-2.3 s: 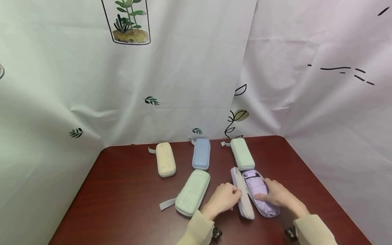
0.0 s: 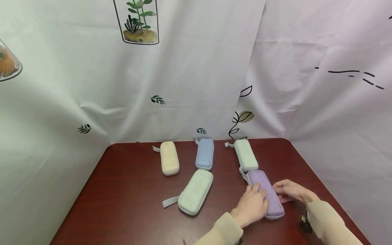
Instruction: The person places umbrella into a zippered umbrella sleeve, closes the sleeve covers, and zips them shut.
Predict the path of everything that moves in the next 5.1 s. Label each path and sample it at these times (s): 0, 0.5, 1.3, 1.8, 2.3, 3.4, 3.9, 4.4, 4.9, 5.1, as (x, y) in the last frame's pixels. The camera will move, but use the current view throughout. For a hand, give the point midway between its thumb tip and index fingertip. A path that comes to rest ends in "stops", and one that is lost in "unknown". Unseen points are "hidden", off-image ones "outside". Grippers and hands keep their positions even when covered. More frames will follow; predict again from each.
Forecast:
left hand: (266, 199) (268, 200) (247, 195) stops
right hand: (271, 195) (269, 192) (267, 191) (267, 189) (256, 185) (257, 189) (257, 190) (259, 183) (262, 198) (261, 199)

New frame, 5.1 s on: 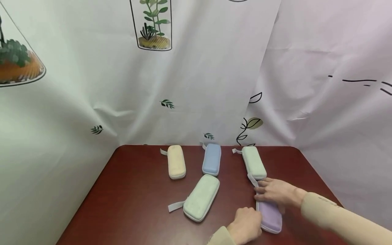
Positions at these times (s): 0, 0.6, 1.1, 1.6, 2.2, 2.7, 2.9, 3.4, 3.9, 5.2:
purple zippered umbrella case: (269, 206) (269, 200) (268, 201) (267, 200) (262, 200) (263, 203) (262, 203) (259, 206) (257, 206) (254, 205)
left hand: (256, 229) (248, 223) (243, 214) (239, 208) (245, 212) (245, 213) (245, 214) (243, 219) (242, 222) (231, 215)
right hand: (269, 207) (265, 203) (267, 205) (263, 201) (258, 201) (257, 199) (251, 195) (247, 188) (250, 188) (255, 208)

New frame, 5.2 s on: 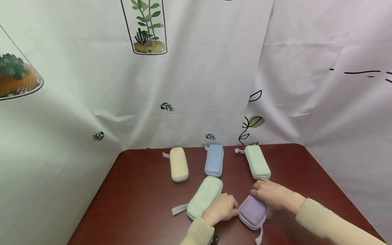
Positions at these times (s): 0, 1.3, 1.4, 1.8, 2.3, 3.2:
purple zippered umbrella case: (258, 206) (258, 202) (259, 201) (260, 204) (262, 206) (265, 209)
left hand: (235, 217) (230, 217) (231, 217) (233, 213) (235, 207) (239, 203)

